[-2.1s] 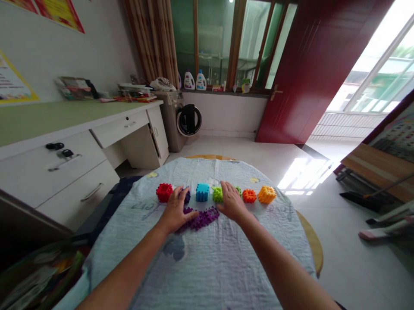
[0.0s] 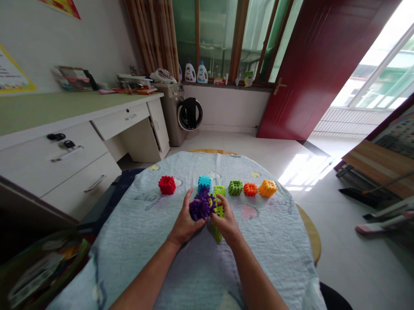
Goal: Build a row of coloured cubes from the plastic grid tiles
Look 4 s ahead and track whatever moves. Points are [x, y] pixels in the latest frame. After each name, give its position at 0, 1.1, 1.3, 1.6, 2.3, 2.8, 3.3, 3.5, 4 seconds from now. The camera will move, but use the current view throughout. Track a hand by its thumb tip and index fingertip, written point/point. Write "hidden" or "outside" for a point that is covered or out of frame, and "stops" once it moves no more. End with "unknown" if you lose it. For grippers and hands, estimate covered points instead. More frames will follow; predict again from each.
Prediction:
dark purple grid tile stack: [201, 207] [207, 199] [207, 199] [207, 199] [207, 199] hidden hidden hidden hidden
lime green grid tile stack: [218, 211] [221, 237] stops
light blue grid tile stack: [204, 183] [204, 183] [206, 179] [207, 182] [200, 190] [210, 198] [200, 198] [201, 197] [198, 196]
green grid tile stack: [235, 188] [232, 188] [230, 194] [230, 197] [227, 203] [225, 192] [229, 199] [234, 196] [234, 196]
purple grid tiles: [197, 227] [197, 227] [197, 227] [197, 227] [197, 227] [206, 236] [205, 236] [206, 235] [206, 231]
left hand: [207, 217]/[192, 189] [220, 199]/[210, 173] [213, 186]/[207, 171] [209, 193]/[205, 174] [204, 198]/[196, 180] [210, 225]/[209, 195] [203, 233]/[198, 201] [200, 218]/[198, 200] [203, 227]/[198, 203]
right hand: [211, 214]/[216, 196] [233, 199]/[229, 180] [231, 197]/[230, 190] [229, 205]/[228, 190] [226, 208]/[225, 197] [226, 198]/[226, 185] [204, 215]/[203, 200] [213, 211]/[211, 208] [210, 207]/[210, 185]

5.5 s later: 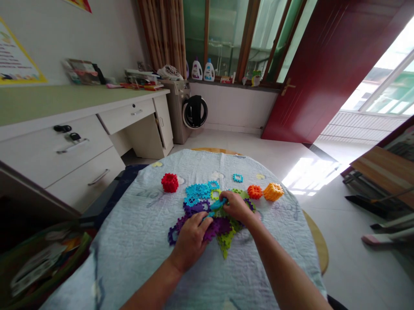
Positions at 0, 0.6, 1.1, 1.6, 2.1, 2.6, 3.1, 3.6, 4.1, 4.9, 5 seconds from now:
light blue grid tile stack: [202, 195] [205, 189] [209, 187] [213, 188] [223, 209] [213, 222] stops
red grid tile stack: [169, 183] [169, 183] [169, 183] [169, 183] [169, 183] [169, 183] [173, 180] [172, 188] [206, 197] [193, 210] [193, 210]
orange grid tile stack: [254, 192] [254, 192] [254, 192] [254, 192] [254, 192] [252, 192] [249, 193] [249, 193] [237, 205] [238, 212] [236, 211]
light blue grid tile: [237, 178] [236, 177] [229, 183] [234, 197] hidden hidden hidden hidden hidden hidden hidden
left hand: [206, 230]/[213, 221] [197, 196]/[197, 183] [206, 198]/[204, 183] [204, 193]/[205, 188] [214, 198]/[217, 195] [187, 217]/[199, 207] [176, 187]/[174, 172] [179, 192]/[171, 178] [213, 201]/[207, 185] [189, 193]/[182, 186] [192, 196]/[181, 181]
right hand: [226, 206]/[219, 201] [237, 182]/[234, 177] [232, 187]/[229, 182] [242, 205]/[239, 195] [227, 223]/[228, 202] [254, 198]/[248, 185] [252, 202]/[248, 192] [244, 197]/[247, 189] [239, 208]/[239, 192] [234, 213]/[245, 200] [231, 216]/[240, 201]

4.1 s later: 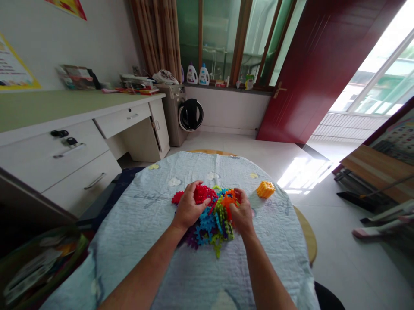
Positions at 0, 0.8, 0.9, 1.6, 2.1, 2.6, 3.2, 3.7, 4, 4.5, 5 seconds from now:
red grid tile stack: [201, 195] [189, 209] [189, 209] [201, 204] [196, 204] [190, 201] [184, 208] [181, 199] [178, 200] [177, 206] [180, 203]
orange grid tile stack: [230, 202] [231, 209] [230, 208] [226, 209] [221, 206] hidden hidden hidden hidden hidden hidden
purple grid tiles: [190, 237] [190, 237] [190, 237] [190, 237] [190, 237] [190, 237] [187, 242] [180, 223] [176, 234] stops
red square frame tile: hidden hidden hidden hidden [208, 180] [214, 165] stops
left hand: [208, 199]/[202, 184] [185, 193]/[178, 186] [188, 195]/[177, 182] [204, 214]/[196, 188] [204, 196]/[201, 187] [196, 190]/[191, 188] [197, 268]/[192, 218] [185, 214]/[181, 197] [176, 207]/[172, 196] [176, 210]/[178, 208] [177, 210]/[178, 202]
right hand: [233, 205]/[233, 190] [229, 210]/[239, 198] [226, 213]/[234, 199] [218, 235]/[223, 204] [215, 215]/[216, 197] [232, 203]/[234, 201] [227, 198]/[224, 185] unknown

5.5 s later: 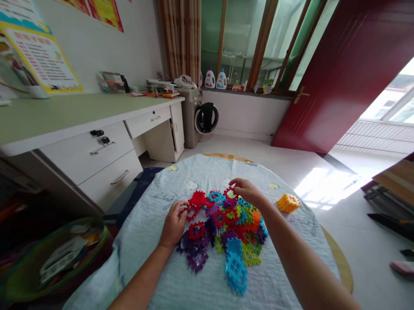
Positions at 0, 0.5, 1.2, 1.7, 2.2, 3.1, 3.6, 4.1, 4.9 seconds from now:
red grid tile stack: [197, 209] [195, 209] [196, 210] [197, 218] [192, 223] hidden hidden hidden hidden
yellow grid tile stack: [288, 203] [286, 204] [279, 202] [243, 206] [225, 216] [219, 209] [211, 221] [204, 219] hidden
left hand: [187, 211]/[188, 205] [194, 213]/[191, 200] [194, 216]/[193, 204] [194, 215]/[194, 211] [191, 211]/[191, 204] [218, 210]/[216, 203] [208, 269]/[202, 230] [205, 246]/[195, 217] [202, 231]/[200, 215]
right hand: [234, 192]/[228, 187] [279, 199]/[296, 190] [272, 205]/[283, 195] [240, 213]/[243, 194] [235, 213]/[233, 201] [245, 211]/[244, 202] [217, 238]/[227, 208] [224, 245]/[220, 219] [261, 225]/[263, 215]

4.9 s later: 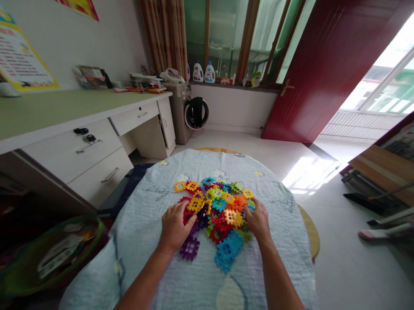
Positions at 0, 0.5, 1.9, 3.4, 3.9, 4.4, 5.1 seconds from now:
pile of multicoloured grid tiles: [216, 215] [214, 219] [212, 220] [210, 209] [204, 202] [203, 206] [206, 208]
left hand: [192, 215]/[190, 203] [205, 221]/[211, 198] [209, 246]/[200, 216] [217, 257]/[211, 221] [200, 218]/[197, 203] [211, 248]/[206, 218] [195, 219]/[183, 196]
right hand: [246, 207]/[248, 199] [221, 208]/[227, 195] [208, 196]/[208, 184] [227, 232]/[229, 214] [205, 201]/[202, 192] [203, 186]/[202, 186] [239, 191]/[243, 189]

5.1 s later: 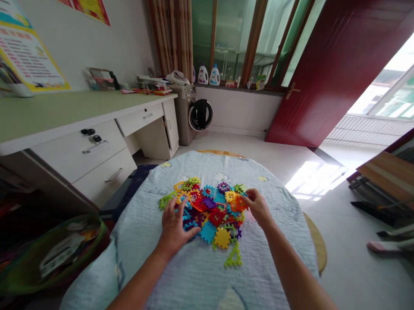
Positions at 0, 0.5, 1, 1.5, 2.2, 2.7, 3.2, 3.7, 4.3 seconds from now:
pile of multicoloured grid tiles: [208, 213] [210, 213] [207, 229] [208, 230] [207, 233] [206, 241] [200, 249] [204, 248] [203, 247]
left hand: [197, 224]/[185, 199] [186, 193]/[179, 186] [197, 193]/[197, 193] [212, 181]/[210, 181] [184, 201]/[183, 194] [214, 194]/[211, 195] [194, 220]/[201, 209] [181, 230]/[178, 213] [173, 288]/[171, 233]
right hand: [243, 196]/[246, 194] [244, 190]/[247, 186] [216, 205]/[212, 201] [216, 186]/[216, 182] [248, 201]/[248, 198] [225, 202]/[225, 197] [223, 220]/[218, 215] [241, 224]/[242, 217] [228, 199]/[226, 196]

